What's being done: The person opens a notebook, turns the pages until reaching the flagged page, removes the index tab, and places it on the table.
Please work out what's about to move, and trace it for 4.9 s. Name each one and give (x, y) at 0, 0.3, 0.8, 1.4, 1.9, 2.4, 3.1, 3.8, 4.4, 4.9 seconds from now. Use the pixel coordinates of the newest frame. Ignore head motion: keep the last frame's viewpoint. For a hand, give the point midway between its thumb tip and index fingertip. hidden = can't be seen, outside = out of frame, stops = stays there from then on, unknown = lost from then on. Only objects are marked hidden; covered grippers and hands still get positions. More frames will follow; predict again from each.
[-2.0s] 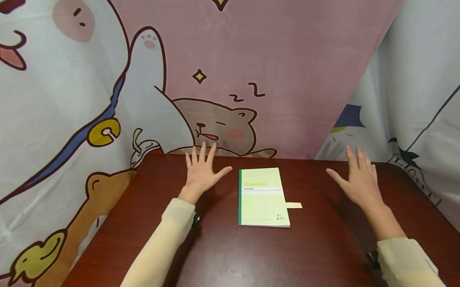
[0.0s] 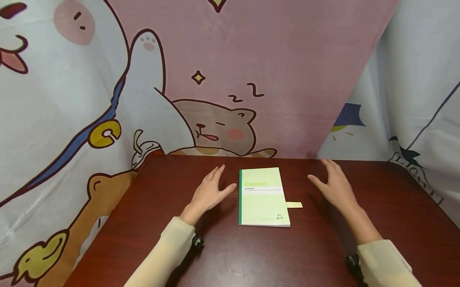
right hand: (322, 167) (316, 168) (310, 169) (303, 171) (298, 172) (292, 176) (286, 182) (287, 181) (289, 175) (289, 171)

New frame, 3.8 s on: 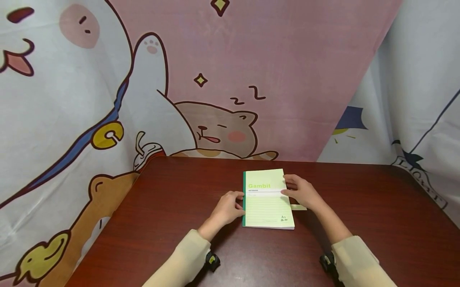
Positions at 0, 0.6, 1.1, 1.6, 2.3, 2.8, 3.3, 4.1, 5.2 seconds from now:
left hand: (250, 204) (251, 202) (251, 202) (250, 202) (256, 198) (265, 196) (268, 191) (261, 188) (247, 189)
right hand: (288, 184) (290, 178) (290, 174) (290, 171) (284, 171) (279, 170) (273, 168) (265, 168) (271, 166)

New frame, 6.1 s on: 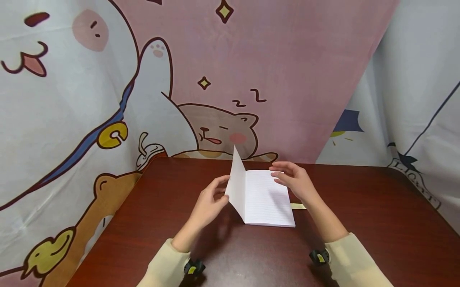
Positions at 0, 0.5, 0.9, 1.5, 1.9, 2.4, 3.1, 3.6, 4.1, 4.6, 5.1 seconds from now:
light green notebook: (259, 194) (255, 194) (253, 193) (250, 193) (249, 194) stops
left hand: (234, 187) (225, 188) (220, 188) (214, 190) (212, 190) (210, 192) (209, 195) (208, 198) (208, 201) stops
right hand: (278, 169) (282, 171) (285, 171) (289, 171) (291, 172) (292, 172) (294, 174) (293, 176) (292, 179) stops

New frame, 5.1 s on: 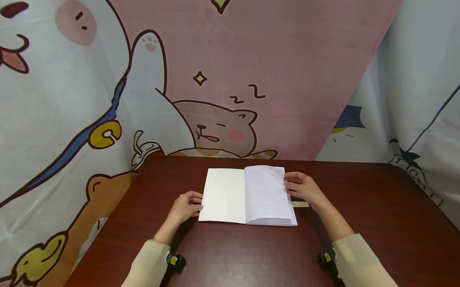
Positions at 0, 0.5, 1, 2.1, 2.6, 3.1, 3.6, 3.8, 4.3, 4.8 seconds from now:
right hand: (289, 180) (288, 177) (285, 176) (279, 169) (277, 167) (274, 167) (269, 167) (267, 169) (261, 173) (254, 177)

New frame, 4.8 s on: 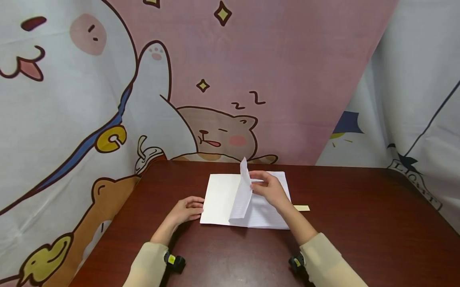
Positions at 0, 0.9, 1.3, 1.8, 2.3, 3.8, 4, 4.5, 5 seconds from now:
right hand: (255, 180) (245, 178) (248, 176) (256, 172) (262, 170) (279, 168) (281, 169) (285, 171) (287, 172)

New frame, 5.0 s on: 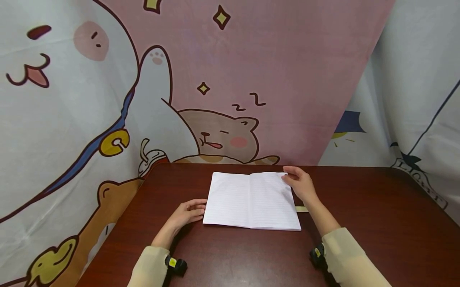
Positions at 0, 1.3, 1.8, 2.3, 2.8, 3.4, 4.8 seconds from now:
right hand: (289, 173) (293, 184) (293, 186) (294, 182) (294, 181) (294, 181) (278, 185)

